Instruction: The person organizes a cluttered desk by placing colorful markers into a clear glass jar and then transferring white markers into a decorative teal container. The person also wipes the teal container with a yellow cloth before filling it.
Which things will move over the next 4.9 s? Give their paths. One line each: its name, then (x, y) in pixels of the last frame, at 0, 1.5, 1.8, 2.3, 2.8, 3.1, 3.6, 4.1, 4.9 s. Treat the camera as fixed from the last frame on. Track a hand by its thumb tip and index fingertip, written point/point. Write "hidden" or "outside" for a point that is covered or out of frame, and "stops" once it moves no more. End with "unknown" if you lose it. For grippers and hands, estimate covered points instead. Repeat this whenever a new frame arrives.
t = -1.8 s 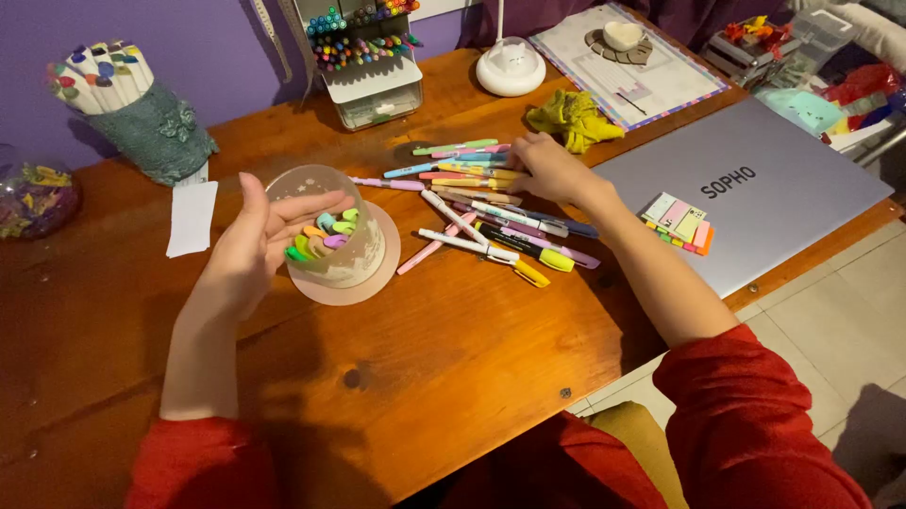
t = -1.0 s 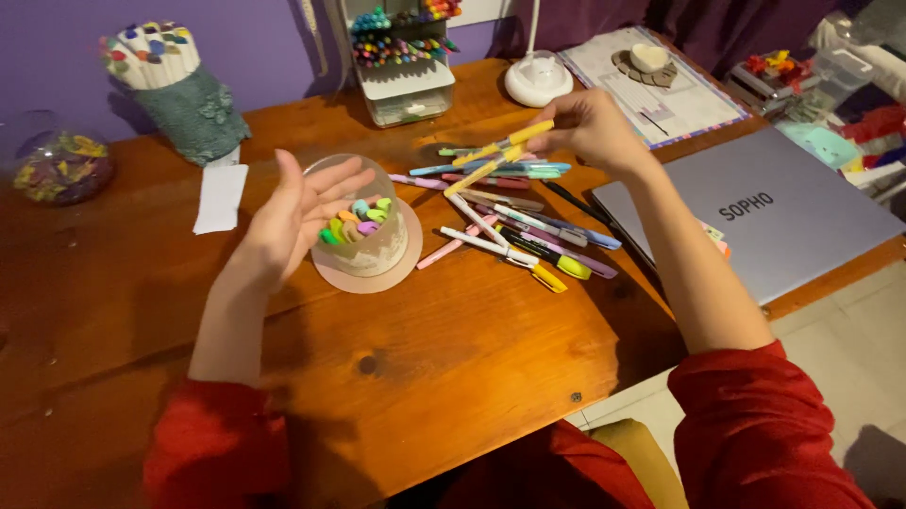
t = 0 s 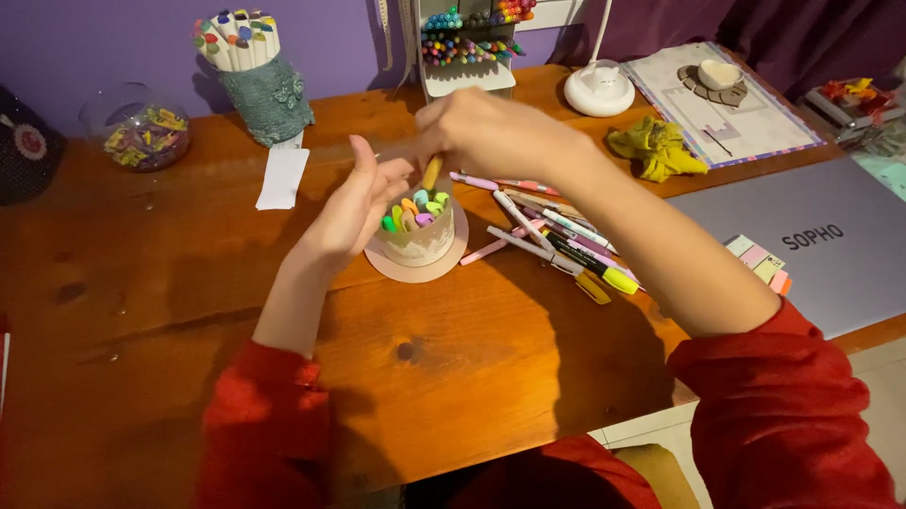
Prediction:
bunch of coral, blue and mint highlighters: (532, 187) (570, 166) (566, 173) (568, 186) (563, 192) (566, 162) (454, 112) (432, 169) (443, 181)
left hand: (357, 141)/(435, 160) (378, 139)/(440, 166) (376, 145)/(437, 170) (379, 146)/(439, 168) (376, 147)/(438, 167) (368, 146)/(434, 165) (333, 139)/(388, 132) (342, 141)/(387, 153) (349, 136)/(431, 159)
right hand: (445, 159)/(439, 164) (603, 162)/(614, 161) (603, 173)/(604, 166) (599, 199)/(608, 182) (590, 200)/(606, 188) (598, 168)/(610, 157) (489, 93)/(481, 75) (439, 164)/(429, 167) (527, 131)/(504, 117)

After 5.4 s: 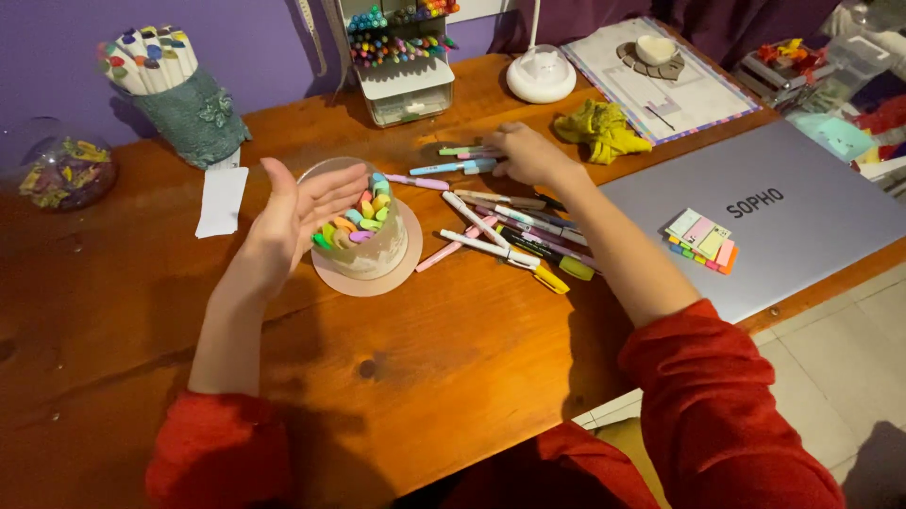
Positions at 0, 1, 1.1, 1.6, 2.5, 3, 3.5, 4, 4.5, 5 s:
bunch of green, pink and grey highlighters: (478, 153) (484, 156) (485, 154) (443, 85) (361, 114) (349, 191) (351, 186) (363, 204) stops
left hand: (261, 165)/(361, 168) (261, 165)/(364, 173) (264, 166)/(365, 172) (251, 160)/(353, 160) (208, 151)/(315, 145) (229, 153)/(309, 192) (234, 155)/(332, 154) (258, 159)/(360, 173) (302, 162)/(353, 168) (318, 158)/(369, 175)
right hand: (492, 175)/(486, 147) (502, 172)/(515, 152) (500, 176)/(513, 153) (464, 116)/(474, 105) (345, 178)/(357, 191) (363, 179)/(339, 167) (342, 189)/(328, 177) (359, 201)/(360, 199) (353, 176)/(357, 181) (613, 178)/(610, 168)

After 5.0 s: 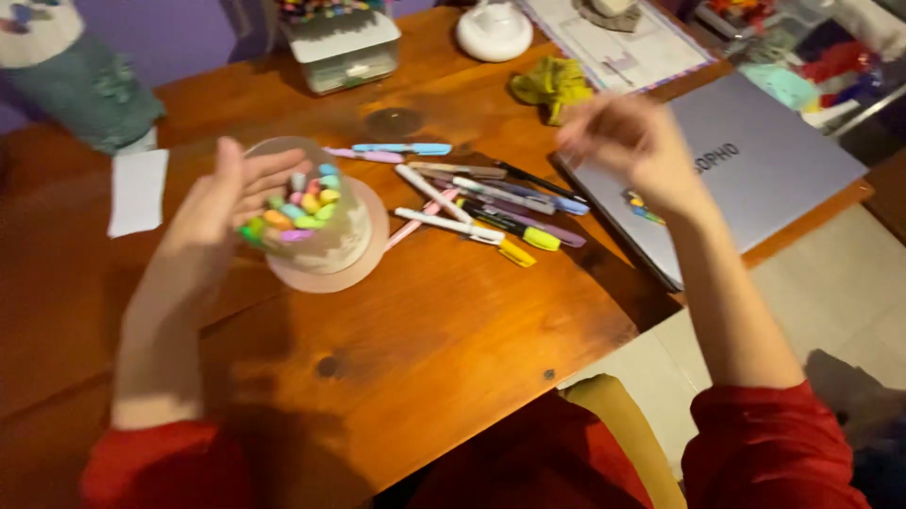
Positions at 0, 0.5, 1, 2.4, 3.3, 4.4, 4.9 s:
pair of purple highlighters: (531, 222) (529, 217) (500, 193) (281, 176) (316, 174) stops
pair of periwinkle and tan highlighters: (498, 184) (498, 184) (498, 184) (498, 184) (498, 184) (468, 153) (452, 165)
left hand: (229, 141)/(302, 156) (238, 136)/(309, 161) (232, 137)/(304, 160) (163, 146)/(248, 134) (243, 151)/(310, 163) (219, 152)/(309, 166) (197, 156)/(310, 164)
right hand: (573, 144)/(569, 134) (540, 254)/(558, 227) (526, 207)/(525, 195) (296, 145)/(299, 157) (444, 120)/(433, 104) (499, 154)/(504, 144) (488, 174)/(491, 161)

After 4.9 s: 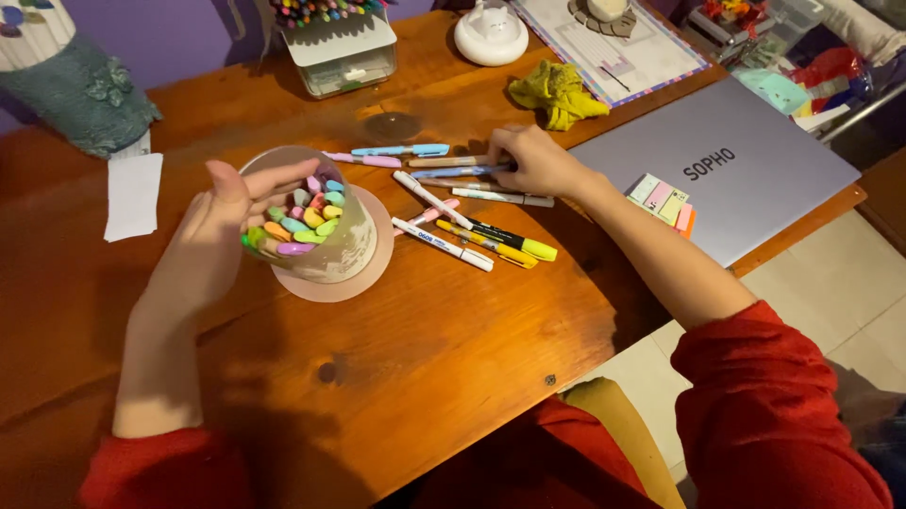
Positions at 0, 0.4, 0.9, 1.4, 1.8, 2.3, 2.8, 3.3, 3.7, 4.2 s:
pair of periwinkle and tan highlighters: (456, 167) (366, 79) (278, 147) (264, 183) (301, 185) (317, 165) (317, 165) (317, 165) (317, 165) hidden
pair of light blue and taupe pens: (401, 150) (401, 150) (401, 150) (401, 150) (401, 150) (401, 150) (450, 179) (392, 149) (405, 152) (285, 110)
left hand: (216, 158)/(320, 167) (195, 163)/(290, 147) (191, 161)/(247, 147) (226, 167)/(220, 230) (215, 168)/(287, 172) (258, 170)/(316, 167) (265, 163)/(324, 161) (249, 156)/(316, 165) (235, 164)/(313, 167) (227, 175)/(298, 172)
right hand: (492, 176)/(495, 163) (439, 92)/(447, 69) (311, 110)/(314, 95) (327, 151)/(311, 162) (298, 164)/(303, 164) (457, 134)/(448, 130) (488, 174)/(491, 169) (420, 154)/(426, 139) (432, 157)/(437, 150) (296, 80)/(281, 71)

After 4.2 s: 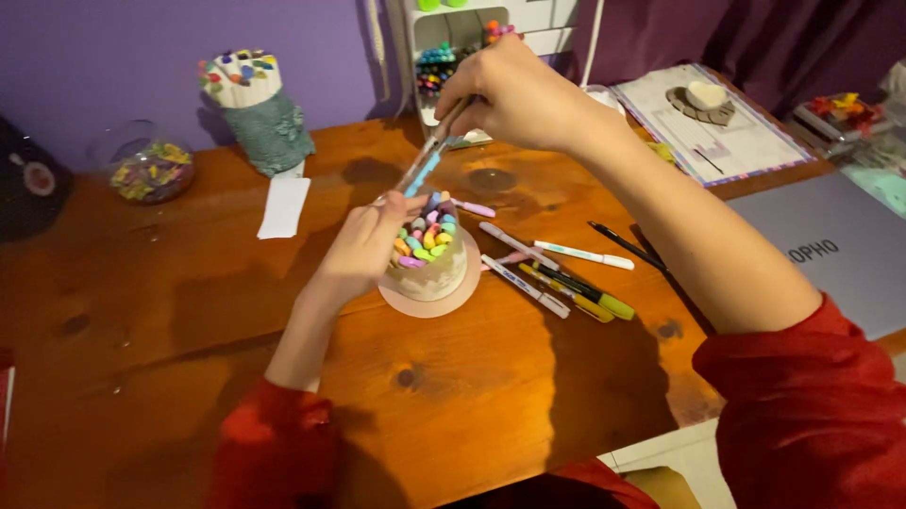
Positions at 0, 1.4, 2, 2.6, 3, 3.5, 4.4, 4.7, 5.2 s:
pair of light blue and taupe pens: (432, 153) (440, 197) (440, 197) (440, 197) (440, 197) hidden hidden hidden hidden
pair of pink and lilac pens: (512, 257) (512, 257) (519, 254) (451, 201) (461, 190) (428, 159) (414, 205) (420, 204) (432, 212)
left hand: (396, 190)/(429, 199) (417, 212)/(434, 193) (426, 192)/(445, 192) (412, 187)/(452, 195) (389, 188)/(417, 187) (367, 187)/(375, 198) (388, 194)/(397, 248) (397, 192)/(388, 251) (413, 194)/(393, 242)
right hand: (449, 132)/(441, 125) (549, 234)/(548, 227) (559, 253)/(570, 254) (468, 211)/(467, 199) (482, 195)/(488, 194) (450, 143)/(454, 141) (445, 203)/(427, 202) (441, 196)/(437, 198) (444, 197)/(442, 201)

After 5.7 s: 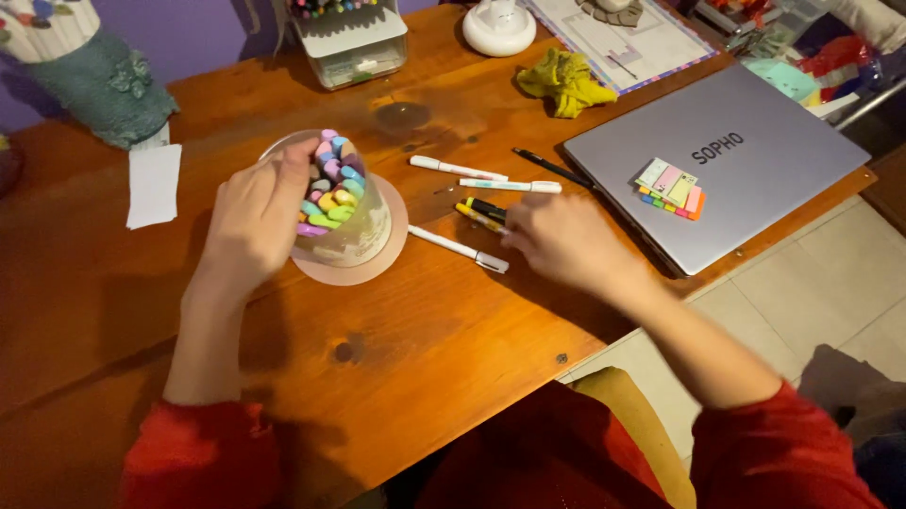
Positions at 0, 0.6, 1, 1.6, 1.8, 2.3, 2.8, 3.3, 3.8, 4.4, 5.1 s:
pair of yellow and white pens: (486, 219) (504, 186) (509, 185) (279, 110) (279, 129) (298, 158) (302, 144) stops
white pen with pink label: (459, 170) (459, 170) (459, 170) (459, 170) (459, 170) (459, 170) (441, 172) (446, 152) (447, 243) (469, 244) (437, 243)
left hand: (294, 143)/(328, 138) (293, 143)/(324, 134) (284, 170)/(310, 132) (186, 160)/(209, 76) (200, 156)/(221, 83) (228, 142)/(245, 118) (260, 151)/(291, 127) (264, 150)/(294, 127) (260, 153)/(293, 124) (259, 157)/(294, 126) (269, 154)/(297, 125)
right hand: (509, 239)/(516, 229) (542, 194)/(544, 184) (541, 197)/(536, 184) (297, 54)/(297, 54) (298, 113)/(265, 113) (344, 135)/(275, 146) (431, 157)/(411, 145) (452, 163)/(426, 132) (466, 254)/(481, 258) (496, 254)/(506, 254) (440, 241)/(444, 240)

